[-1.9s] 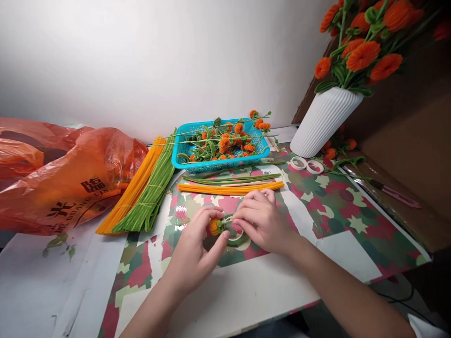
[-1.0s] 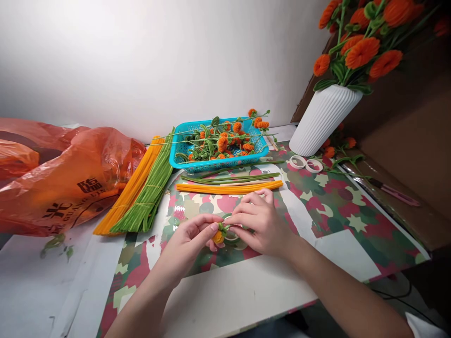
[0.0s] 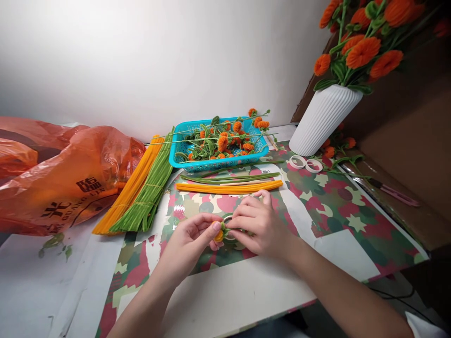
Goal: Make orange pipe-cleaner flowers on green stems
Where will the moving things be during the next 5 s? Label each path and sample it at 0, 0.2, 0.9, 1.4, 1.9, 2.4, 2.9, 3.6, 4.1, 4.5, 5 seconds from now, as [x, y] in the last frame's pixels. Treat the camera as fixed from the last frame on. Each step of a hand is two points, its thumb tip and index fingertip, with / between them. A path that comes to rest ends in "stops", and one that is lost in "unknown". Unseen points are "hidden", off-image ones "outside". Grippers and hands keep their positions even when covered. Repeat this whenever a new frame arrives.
orange pipe-cleaner flower with green stem: [220, 235] [219, 229] [223, 228] [224, 232] [220, 224] [221, 230] [225, 228] [223, 228] [223, 234] [222, 240] [225, 237]
left hand: [224, 222]/[224, 223] [222, 227]/[223, 221] [220, 233]/[228, 223] [221, 236]/[233, 228] [224, 233]/[224, 215] [215, 234]/[224, 228] [226, 237]/[226, 221] [219, 233]/[227, 226] [220, 243]/[221, 221] [231, 259]/[226, 226] [234, 246]/[233, 221]
right hand: [228, 228]/[230, 231] [228, 228]/[230, 232] [236, 221]/[230, 223] [237, 224]/[239, 232] [234, 221]/[235, 228] [233, 224]/[236, 231] [238, 226]/[242, 235] [234, 226]/[232, 234] [230, 230]/[232, 241] [221, 237]/[226, 244] [222, 234]/[227, 244]

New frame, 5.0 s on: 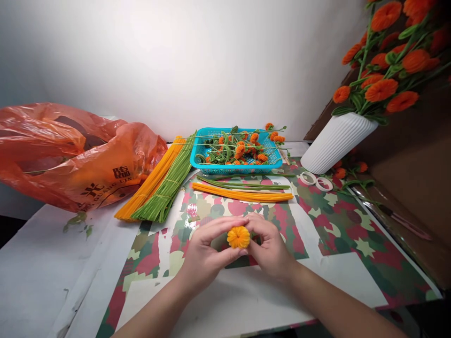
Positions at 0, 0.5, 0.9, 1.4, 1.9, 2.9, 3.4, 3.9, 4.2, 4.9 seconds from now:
orange pipe-cleaner flower with green stem: [238, 238] [236, 232] [236, 230] [235, 229] [221, 217] [216, 245] [224, 244] [226, 263] stops
left hand: [247, 247]/[248, 223] [244, 244]/[243, 219] [238, 238]/[237, 222] [238, 235]/[238, 220] [223, 217]/[221, 208] [237, 238]/[231, 255] [245, 244]/[240, 248] [239, 236]/[240, 246] [242, 239]/[237, 250] [243, 243]/[239, 253]
right hand: [237, 234]/[239, 245] [237, 231]/[239, 242] [246, 225]/[245, 236] [246, 227]/[246, 236] [237, 238]/[236, 212] [240, 234]/[241, 242] [240, 235]/[244, 242] [243, 230]/[243, 234] [241, 233]/[242, 238] [242, 237]/[243, 241]

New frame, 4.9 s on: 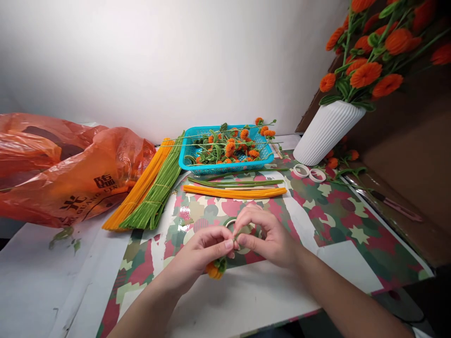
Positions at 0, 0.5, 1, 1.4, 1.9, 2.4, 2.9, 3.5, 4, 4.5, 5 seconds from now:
orange pipe-cleaner flower with green stem: [216, 269] [214, 268] [223, 269] [212, 288] [208, 260] [204, 237] [212, 243] [219, 246] [216, 253] [224, 234] [229, 228]
left hand: [235, 244]/[232, 255] [233, 237]/[235, 237] [228, 237]/[231, 239] [232, 241]/[226, 256] [213, 227]/[209, 242] [200, 204]/[202, 206] [202, 207]/[198, 217] [210, 211]/[210, 221] [214, 214]/[215, 225] [221, 224]/[235, 217] [232, 236]/[229, 217]
right hand: [234, 238]/[236, 241] [236, 230]/[237, 234] [233, 229]/[238, 241] [232, 242]/[243, 252] [231, 234]/[240, 252] [230, 230]/[218, 218] [231, 227]/[225, 226] [230, 231]/[224, 233] [226, 237]/[219, 226] [230, 228]/[230, 234] [238, 226]/[239, 229]

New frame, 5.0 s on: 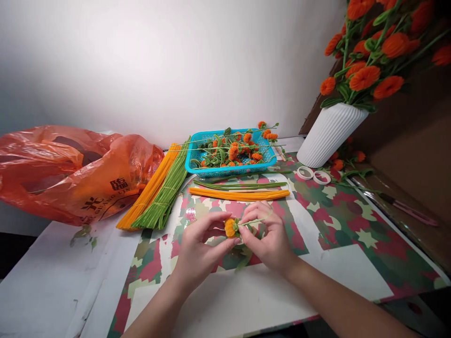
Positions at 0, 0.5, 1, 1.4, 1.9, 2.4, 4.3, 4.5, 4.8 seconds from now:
orange pipe-cleaner flower with green stem: [232, 228] [234, 232] [234, 231] [233, 239] [233, 227] [221, 220] hidden hidden hidden
left hand: [236, 237]/[232, 218] [230, 241]/[245, 240] [230, 241]/[229, 216] [240, 246]/[242, 229] [235, 238]/[235, 218] [219, 211]/[222, 223] [227, 168]/[228, 172] [347, 302]/[352, 295] [317, 279]/[324, 272]
right hand: [241, 226]/[242, 230] [239, 237]/[240, 245] [238, 231]/[246, 239] [241, 233]/[242, 240] [236, 232]/[242, 239] [244, 217]/[250, 232] [232, 200]/[231, 195] [210, 194]/[210, 183] [226, 191]/[221, 190]

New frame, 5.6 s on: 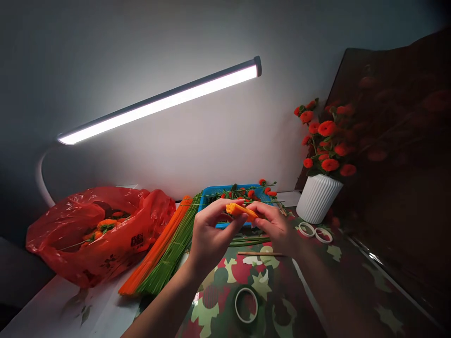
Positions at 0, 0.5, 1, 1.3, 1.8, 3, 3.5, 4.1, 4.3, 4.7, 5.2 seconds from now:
small bunch of orange pipe cleaners: [241, 210] [244, 212] [246, 208] [245, 208] [247, 209] [261, 203] [262, 235] [255, 237] stops
single orange pipe cleaner: hidden hidden hidden hidden hidden [233, 216] [173, 238] [229, 265] [226, 267] [224, 246] [149, 213]
single orange pipe cleaner: hidden hidden hidden hidden hidden [234, 215] [176, 236] [231, 265] [229, 267] [243, 244] [314, 193]
left hand: [246, 215]/[247, 206] [246, 219]/[240, 208] [243, 216]/[234, 214] [240, 213]/[236, 209] [238, 215]/[236, 216] [183, 192]/[177, 190] [138, 171]/[130, 174] [236, 205]/[232, 208] [237, 206]/[233, 207] [220, 195]/[218, 194] [160, 175]/[160, 176]
right hand: [252, 218]/[243, 220] [248, 218]/[243, 216] [249, 215]/[241, 212] [249, 214]/[240, 213] [250, 213]/[240, 212] [258, 205]/[252, 209] [235, 248]/[229, 245] [223, 234]/[225, 227] [225, 233]/[226, 230] [246, 209]/[247, 211] [307, 179]/[305, 180]

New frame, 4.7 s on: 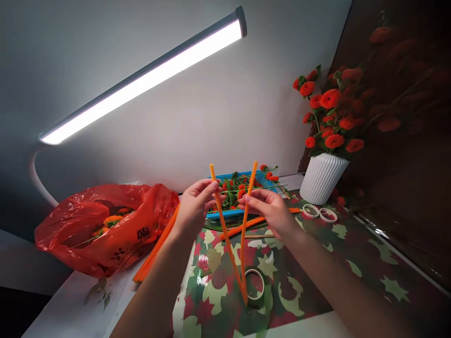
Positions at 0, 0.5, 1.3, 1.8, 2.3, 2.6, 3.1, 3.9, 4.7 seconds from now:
single orange pipe cleaner: [225, 233] [145, 207] [222, 189] [225, 191] [236, 193] [237, 194] [240, 202] [240, 212] [184, 230]
single orange pipe cleaner: [244, 230] [317, 172] [245, 192] [242, 197] [244, 196] [244, 198] [247, 207] [295, 179] [266, 218]
left hand: [217, 183]/[216, 183] [151, 167]/[152, 168] [221, 196]/[224, 191] [228, 194]/[228, 195] [236, 197]/[237, 194] [236, 198]/[238, 195] [240, 206]/[242, 210] [242, 210]/[233, 223] [244, 214]/[253, 213]
right hand: [245, 195]/[247, 197] [308, 158]/[306, 160] [252, 193]/[252, 201] [245, 200]/[243, 200] [246, 197]/[244, 205] [247, 198]/[244, 206] [245, 200]/[249, 221] [245, 211]/[248, 223] [250, 208]/[257, 222]

